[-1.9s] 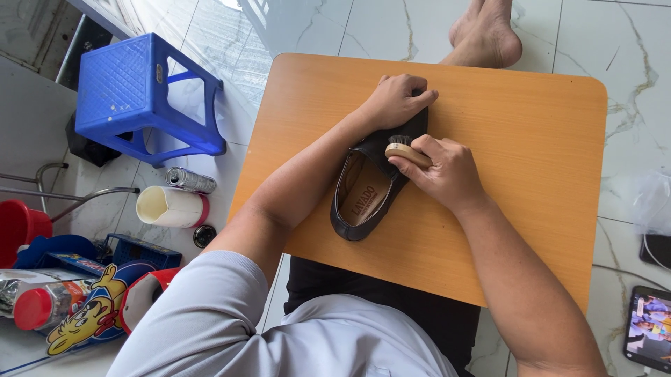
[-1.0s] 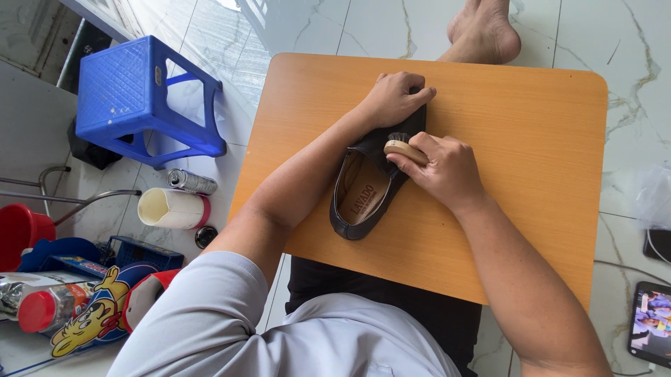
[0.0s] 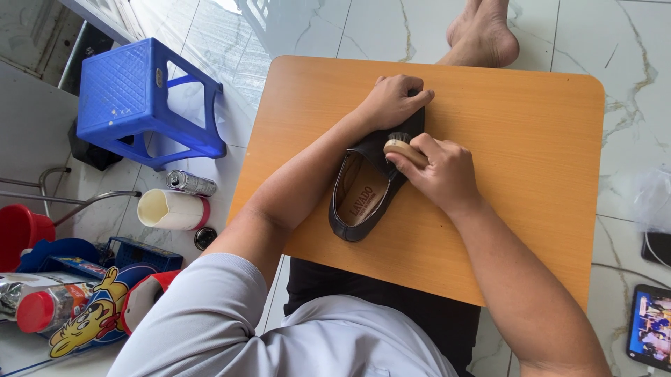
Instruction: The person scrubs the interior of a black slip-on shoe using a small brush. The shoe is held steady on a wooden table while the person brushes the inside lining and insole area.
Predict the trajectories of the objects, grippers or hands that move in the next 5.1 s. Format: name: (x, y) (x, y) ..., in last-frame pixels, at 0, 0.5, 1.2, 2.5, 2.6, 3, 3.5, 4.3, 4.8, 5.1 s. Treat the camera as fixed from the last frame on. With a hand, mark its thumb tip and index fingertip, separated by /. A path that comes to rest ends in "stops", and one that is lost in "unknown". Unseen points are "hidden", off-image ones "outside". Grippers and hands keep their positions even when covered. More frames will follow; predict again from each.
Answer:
small wooden shoe brush: (405, 150) (400, 152) (401, 157) (427, 131) (407, 151) (398, 157) (421, 131) (395, 169) (427, 135) (397, 157)
right hand: (391, 155)/(414, 155) (388, 159)/(410, 156) (387, 167)/(408, 164) (411, 139)/(435, 137) (392, 159)/(418, 156) (386, 165)/(412, 161) (408, 134)/(435, 135) (394, 150)/(405, 169) (446, 117)/(444, 143) (402, 142)/(419, 156)

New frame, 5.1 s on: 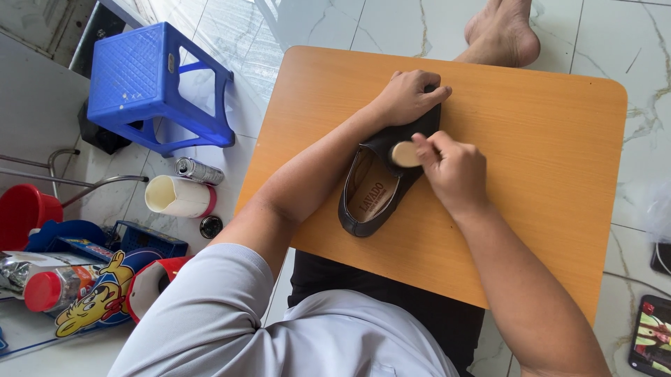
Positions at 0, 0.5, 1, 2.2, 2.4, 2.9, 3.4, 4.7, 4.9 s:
small wooden shoe brush: (409, 154) (410, 168) (425, 142) (423, 139) (419, 150) (422, 144) (440, 131) (392, 175) (393, 175)
right hand: (415, 139)/(431, 154) (412, 149)/(423, 165) (439, 131)/(439, 146) (426, 128)/(448, 140) (424, 136)/(444, 144) (427, 131)/(445, 140) (442, 121)/(465, 134) (388, 164)/(413, 164) (389, 163)/(412, 164)

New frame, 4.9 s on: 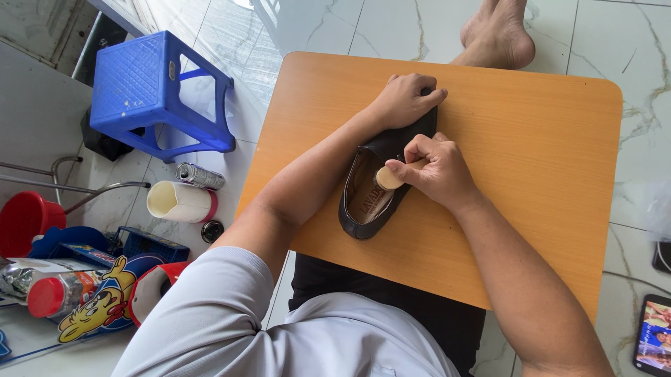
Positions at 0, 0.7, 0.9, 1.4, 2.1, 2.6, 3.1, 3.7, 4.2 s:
small wooden shoe brush: (392, 176) (413, 149) (405, 156) (400, 165) (427, 135) (404, 153) (399, 163) (401, 166) (401, 170)
right hand: (388, 165)/(411, 166) (415, 131)/(434, 148) (408, 138)/(424, 154) (402, 149)/(420, 162) (429, 121)/(452, 134) (406, 136)/(426, 147) (400, 149)/(417, 159) (407, 149)/(423, 157) (394, 166)/(417, 160)

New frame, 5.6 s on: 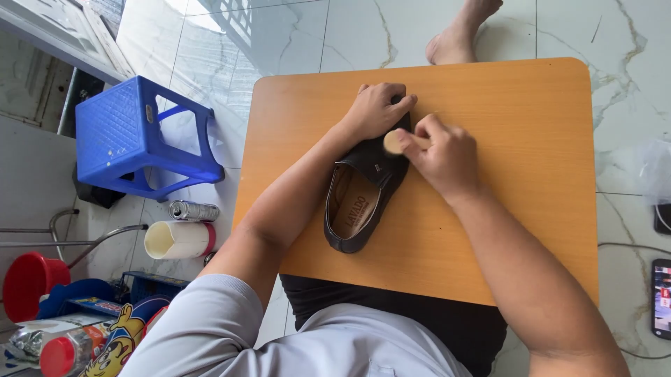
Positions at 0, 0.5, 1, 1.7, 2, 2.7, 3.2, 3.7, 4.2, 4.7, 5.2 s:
small wooden shoe brush: (399, 141) (398, 157) (389, 143) (405, 145) (385, 159) (391, 147) (401, 140) (403, 137) (384, 170) (376, 171) (396, 139)
black slip-on shoe: (367, 178) (367, 183) (354, 181) (372, 193) (368, 180) (364, 180) (369, 180) (368, 179) stops
right hand: (395, 135)/(422, 138) (395, 160)/(412, 154) (385, 147)/(401, 144) (405, 137)/(417, 146) (384, 155)/(402, 158) (388, 143)/(409, 145) (403, 140)/(418, 142) (405, 130)/(425, 139) (386, 160)/(402, 165) (371, 161)/(391, 164) (396, 132)/(417, 140)

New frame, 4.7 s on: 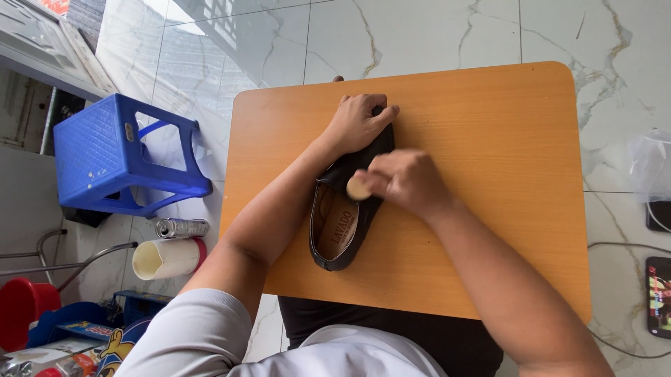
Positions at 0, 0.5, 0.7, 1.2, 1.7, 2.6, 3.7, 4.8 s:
small wooden shoe brush: (361, 186) (380, 152) (355, 198) (377, 156) (386, 151) (393, 148) (372, 196) (386, 153)
right hand: (354, 177)/(376, 179) (380, 146)/(403, 152) (350, 190)/(372, 192) (376, 149)/(400, 155) (387, 143)/(410, 150) (398, 135)/(414, 148) (367, 191)/(386, 191) (393, 143)/(408, 161)

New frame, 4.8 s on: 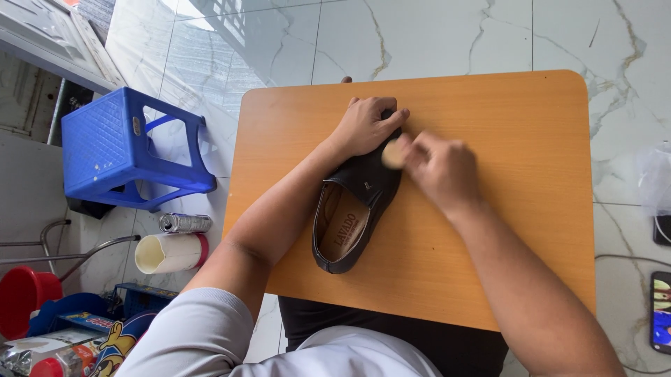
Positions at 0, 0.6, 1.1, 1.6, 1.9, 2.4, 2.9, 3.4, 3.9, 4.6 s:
small wooden shoe brush: (396, 154) (396, 145) (403, 147) (380, 178) (402, 145) (379, 180) (386, 163) (375, 178) (377, 173) (379, 169)
left hand: (405, 111)/(387, 125) (395, 96)/(387, 125) (387, 89)/(403, 95) (389, 91)/(403, 102) (398, 95)/(407, 118) (403, 95)/(409, 118) (409, 119)/(406, 121) (411, 120)/(407, 117) (399, 115)/(403, 115) (396, 114)/(402, 117)
right hand: (404, 144)/(419, 163) (400, 136)/(423, 153) (408, 135)/(425, 161) (384, 167)/(400, 185) (410, 132)/(420, 161) (382, 166)/(401, 183) (389, 151)/(411, 169) (374, 165)/(399, 180) (379, 166)/(402, 179) (373, 167)/(404, 178)

